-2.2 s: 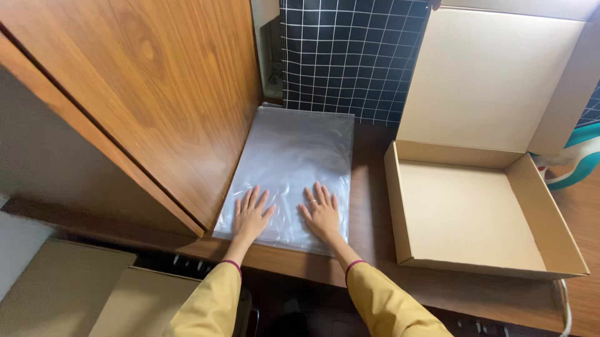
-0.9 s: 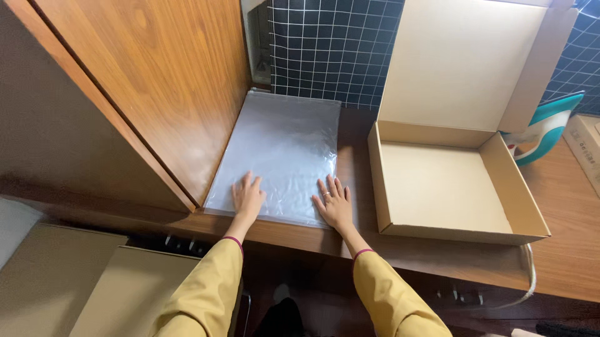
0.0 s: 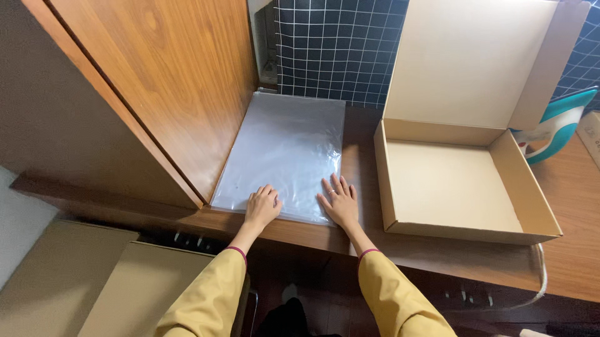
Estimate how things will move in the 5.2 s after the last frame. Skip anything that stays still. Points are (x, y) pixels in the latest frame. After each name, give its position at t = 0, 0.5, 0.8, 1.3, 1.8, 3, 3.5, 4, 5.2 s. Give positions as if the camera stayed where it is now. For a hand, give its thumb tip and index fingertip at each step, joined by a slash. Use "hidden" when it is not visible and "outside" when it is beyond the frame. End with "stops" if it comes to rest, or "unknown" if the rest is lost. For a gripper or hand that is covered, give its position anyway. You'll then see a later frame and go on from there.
brown cardboard mailer box: (450, 174) (450, 174) (450, 174) (438, 159) (435, 153) (426, 167) (432, 146) (444, 133) (430, 142)
left hand: (276, 202)/(275, 201) (308, 164)/(307, 168) (381, 117)/(365, 113) (386, 95)/(379, 104) (394, 111)/(379, 107) (385, 121)/(372, 113) (379, 110)/(366, 114) (374, 134)/(366, 133) (367, 153)/(352, 152)
right hand: (318, 196)/(322, 181) (330, 175)/(330, 172) (385, 148)/(384, 145) (465, 158)/(471, 153) (566, 126)/(536, 138) (503, 153)/(514, 135) (501, 128)/(507, 130) (544, 162)/(533, 147) (486, 187)/(497, 185)

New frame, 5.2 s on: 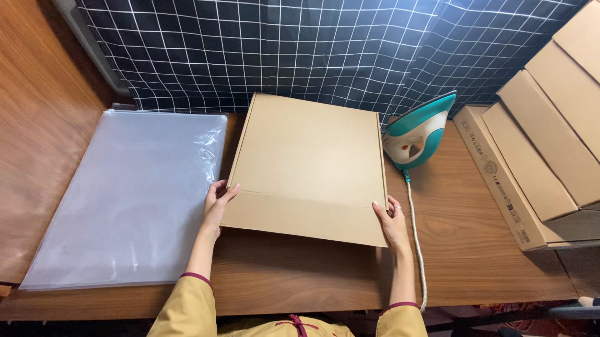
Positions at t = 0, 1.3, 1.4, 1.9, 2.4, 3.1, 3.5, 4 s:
brown cardboard mailer box: (311, 159) (308, 156) (308, 157) (311, 154) (309, 157) (286, 173) (79, 312) outside
left hand: (238, 185)/(228, 181) (235, 180)/(224, 176) (236, 182)/(235, 168) (252, 214)/(238, 177) (240, 190)/(216, 183) (199, 260)/(195, 251) outside unknown
right hand: (370, 202)/(383, 195) (374, 200)/(381, 200) (375, 201)/(389, 193) (353, 222)/(381, 195) (377, 209)/(408, 203) (376, 229)/(369, 220) outside outside

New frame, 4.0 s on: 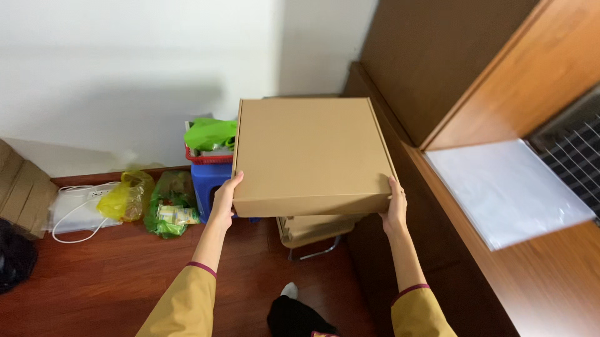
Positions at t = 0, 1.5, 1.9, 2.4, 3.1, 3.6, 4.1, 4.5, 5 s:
brown cardboard mailer box: (311, 152) (317, 133) stops
brown cardboard mailer box: (295, 165) (295, 165) (295, 165) (337, 190) (416, 225) (562, 258) outside outside outside
left hand: (245, 169)/(239, 177) (291, 119)/(285, 123) (305, 146)/(303, 147) (315, 144)/(305, 144) (362, 146)/(368, 168) (512, 192)/(498, 210) (552, 217)/(514, 224) (545, 215)/(510, 223) (521, 218)/(524, 208)
right hand: (391, 176)/(391, 182) (375, 136)/(372, 140) (364, 195)/(378, 213) (358, 188)/(355, 203) (455, 264)/(450, 272) (574, 314)/(537, 323) outside/(568, 333) (577, 323)/outside outside

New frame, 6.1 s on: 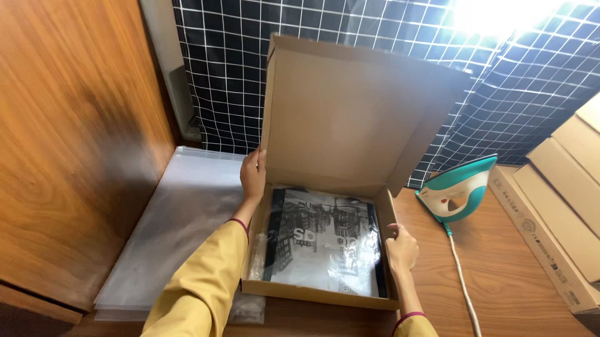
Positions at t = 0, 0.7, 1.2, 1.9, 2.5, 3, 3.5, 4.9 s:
clear plastic zip bag: (322, 243) (322, 243) (319, 248) (353, 195) (320, 247) (320, 237) (329, 223) (323, 231)
black T-shirt with city print: (323, 242) (323, 242) (320, 247) (353, 196) (320, 247) (320, 238) (327, 242) (319, 241)
left hand: (263, 151)/(262, 145) (282, 160)/(279, 152) (288, 237)/(274, 222) (267, 144)/(280, 167) (289, 193)/(271, 189) (303, 194)/(301, 184) (300, 154)/(300, 160) (321, 187)/(321, 182)
right hand: (397, 239)/(390, 228) (372, 233)/(371, 225) (353, 241)/(379, 236) (384, 215)/(383, 203) (367, 232)/(372, 220) (362, 208)/(364, 202) (386, 195)/(389, 184) (315, 178)/(318, 176)

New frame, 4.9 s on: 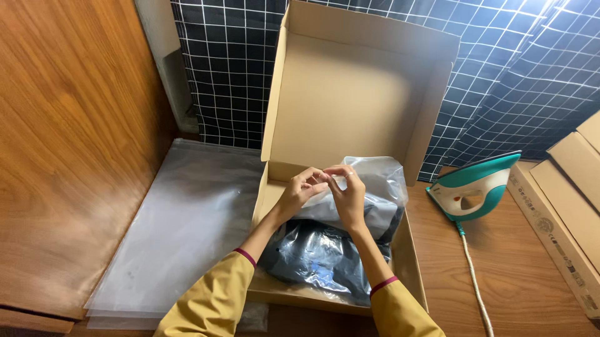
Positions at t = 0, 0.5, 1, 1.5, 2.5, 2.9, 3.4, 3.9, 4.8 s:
clear plastic zip bag: (330, 234) (332, 233) (331, 231) (323, 228) (330, 233) (327, 235) (323, 234) (319, 244) (338, 231)
black T-shirt with city print: (326, 245) (327, 244) (326, 243) (326, 241) (326, 241) (326, 241) (326, 241) (316, 252) (401, 219)
left hand: (328, 185)/(328, 179) (328, 190)/(325, 195) (313, 163)/(311, 174) (267, 141)/(268, 140) (335, 182)/(343, 174) (331, 188)/(330, 187) (334, 209)/(336, 210) (325, 224)/(319, 197) (305, 173)/(304, 185)
right hand: (322, 175)/(325, 172) (331, 189)/(327, 189) (331, 177)/(334, 177) (403, 195)/(405, 195) (404, 191)/(403, 192) (399, 191)/(406, 194) (328, 199)/(328, 177) (317, 207)/(321, 201) (431, 181)/(430, 176)

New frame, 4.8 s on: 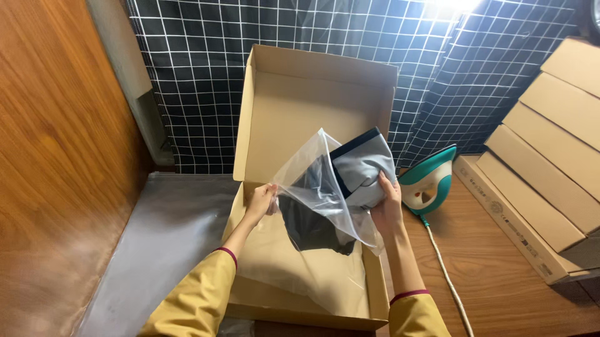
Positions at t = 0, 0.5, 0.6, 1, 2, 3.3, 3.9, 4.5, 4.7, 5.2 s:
clear plastic zip bag: (309, 229) (321, 233) (320, 234) (313, 230) (293, 245) stops
black T-shirt with city print: (337, 192) (381, 194) (385, 195) (397, 187) (385, 257) hidden hidden hidden hidden hidden
left hand: (278, 187)/(279, 197) (287, 197)/(286, 203) (286, 198)/(284, 203) (277, 200)/(275, 205) (274, 186)/(258, 179) outside outside outside unknown
right hand: (380, 174)/(380, 171) (415, 166)/(417, 165) (416, 164)/(420, 163) (435, 162)/(425, 161) (416, 191)/(410, 196) outside outside unknown

